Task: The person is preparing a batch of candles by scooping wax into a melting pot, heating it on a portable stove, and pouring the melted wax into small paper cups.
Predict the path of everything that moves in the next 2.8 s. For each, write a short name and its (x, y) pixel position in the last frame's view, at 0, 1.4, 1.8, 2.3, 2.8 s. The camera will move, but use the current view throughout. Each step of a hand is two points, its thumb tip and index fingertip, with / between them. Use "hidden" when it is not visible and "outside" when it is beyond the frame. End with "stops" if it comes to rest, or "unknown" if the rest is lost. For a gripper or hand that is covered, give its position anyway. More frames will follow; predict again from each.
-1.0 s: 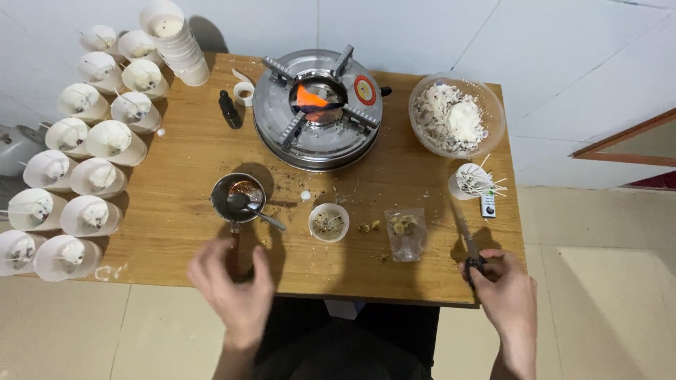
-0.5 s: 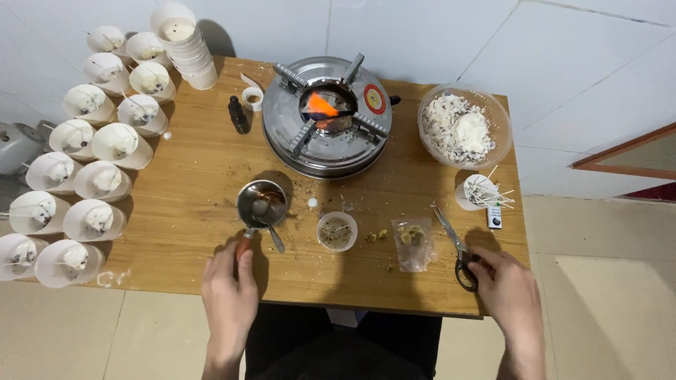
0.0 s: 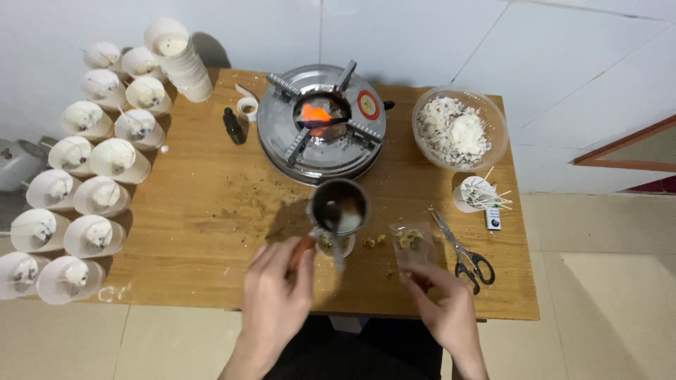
small metal melting pot with wooden handle and spoon: (338, 209) (376, 188) stops
paper cup with wick and dried flowers: (334, 244) (334, 238) (353, 252) (365, 253) (360, 250)
left hand: (305, 252)/(311, 241) (304, 209)/(312, 194) (312, 260)/(307, 236) (323, 244)/(333, 227) (360, 276)/(349, 228)
right hand: (405, 284)/(402, 269) (320, 260)/(358, 211) (343, 273)/(376, 222) (355, 274)/(382, 223) (349, 277)/(373, 227)

